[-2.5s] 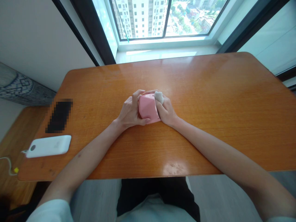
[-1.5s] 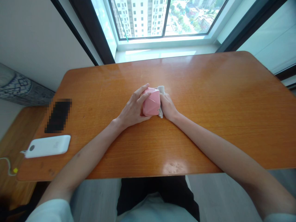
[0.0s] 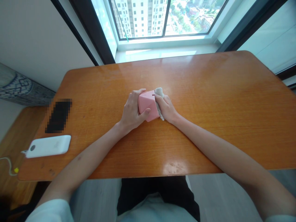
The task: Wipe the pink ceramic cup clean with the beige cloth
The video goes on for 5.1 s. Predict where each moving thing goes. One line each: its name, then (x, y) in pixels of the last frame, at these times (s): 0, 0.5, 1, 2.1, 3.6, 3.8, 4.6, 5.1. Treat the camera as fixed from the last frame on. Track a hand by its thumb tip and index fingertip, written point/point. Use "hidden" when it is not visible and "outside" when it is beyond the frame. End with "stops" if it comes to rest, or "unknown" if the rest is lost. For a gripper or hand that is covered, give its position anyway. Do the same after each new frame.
left hand: (150, 111)/(146, 90) (157, 121)/(158, 102) (156, 117)/(157, 101) (156, 125)/(154, 96) (146, 102)/(151, 101) (144, 103)/(149, 95) (156, 122)/(161, 111) (157, 122)/(161, 112)
right hand: (152, 91)/(152, 103) (154, 89)/(152, 102) (155, 88)/(157, 102) (153, 94)/(146, 94) (153, 95)/(144, 93) (153, 94)/(144, 100) (153, 94)/(148, 101) (152, 94)/(148, 101)

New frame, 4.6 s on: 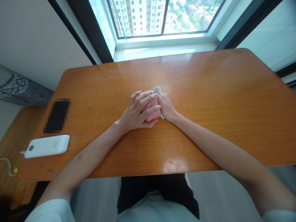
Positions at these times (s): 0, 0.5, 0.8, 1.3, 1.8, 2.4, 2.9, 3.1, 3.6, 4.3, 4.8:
beige cloth: (158, 93) (158, 92) (157, 94) (156, 96) (155, 97) (155, 97) (157, 93) (158, 90) (159, 91) (157, 96) (156, 97)
left hand: (155, 121)/(159, 109) (155, 120)/(159, 110) (156, 123)/(160, 107) (157, 121)/(154, 95) (147, 98)/(151, 98) (140, 97)/(144, 95) (148, 115)/(146, 90) (157, 126)/(151, 93) (155, 121)/(150, 95) (153, 123)/(147, 92) (147, 104)/(149, 99)
right hand: (151, 92)/(146, 100) (151, 92)/(147, 100) (151, 94)/(151, 103) (150, 96)/(142, 95) (148, 98)/(139, 95) (148, 99)/(138, 94) (150, 92)/(149, 102) (152, 88)/(153, 102) (152, 88)/(152, 101) (148, 98)/(143, 93) (148, 99)/(141, 93)

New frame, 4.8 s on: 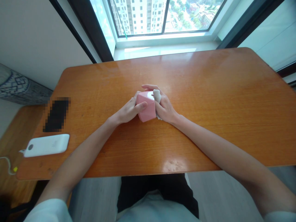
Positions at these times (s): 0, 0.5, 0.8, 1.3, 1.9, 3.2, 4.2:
left hand: (147, 104)/(150, 98) (144, 99)/(151, 91) (154, 127)/(147, 84) (154, 119)/(151, 93) (155, 123)/(151, 93) (143, 100)/(145, 84) (154, 123)/(156, 104)
right hand: (149, 98)/(142, 93) (150, 95)/(142, 97) stops

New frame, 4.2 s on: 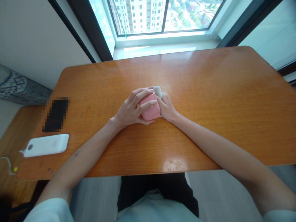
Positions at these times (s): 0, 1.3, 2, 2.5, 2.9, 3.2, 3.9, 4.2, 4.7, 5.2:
pink faceted ceramic cup: (150, 106) (147, 108) (144, 108) (144, 107) (145, 106) (145, 105) (146, 106) (144, 105) (140, 108) (140, 108)
beige cloth: (158, 93) (156, 95) (155, 98) (155, 95) (155, 95) (156, 94) (156, 95) (155, 97) (152, 103) (151, 105)
left hand: (154, 123)/(156, 104) (145, 98)/(148, 98) (138, 86)/(146, 98) (134, 93)/(137, 81) (146, 112)/(151, 108) (149, 114)/(156, 116) (146, 111)/(155, 107) (144, 109)/(152, 101) (142, 102)/(147, 96) (141, 100)/(140, 102)
right hand: (151, 93)/(145, 94) (148, 97)/(142, 91) (148, 98)/(139, 93) (148, 96)/(142, 100) (148, 96)/(142, 100) (148, 96)/(141, 99) (149, 101)/(141, 96) (147, 104)/(142, 101) (147, 108)/(138, 102) (148, 106)/(136, 94)

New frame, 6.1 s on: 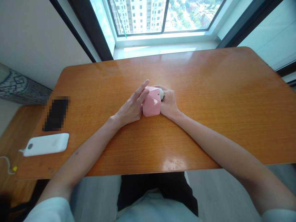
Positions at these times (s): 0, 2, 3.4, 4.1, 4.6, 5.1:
pink faceted ceramic cup: (151, 102) (144, 103) (145, 103) (146, 102) (145, 103) (147, 103)
beige cloth: (161, 94) (154, 100) (155, 98) (156, 97) (155, 98) (156, 95)
right hand: (146, 99)/(148, 98) (152, 106)/(150, 108) (147, 103)/(143, 102) (149, 100)/(144, 99) (148, 102)/(143, 102) (148, 102)/(143, 102)

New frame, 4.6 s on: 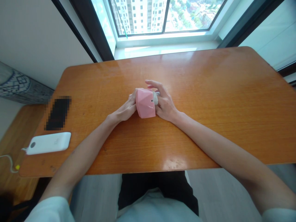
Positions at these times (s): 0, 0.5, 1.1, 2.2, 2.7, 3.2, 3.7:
pink faceted ceramic cup: (145, 103) (148, 103) (147, 104) (146, 104) (147, 101) (149, 104) (151, 111)
right hand: (149, 101)/(144, 101) (148, 102)/(144, 102) (148, 101)/(143, 100) (149, 102)/(143, 103) (148, 100)/(142, 100) (146, 102)/(143, 103) (146, 107)/(151, 111)

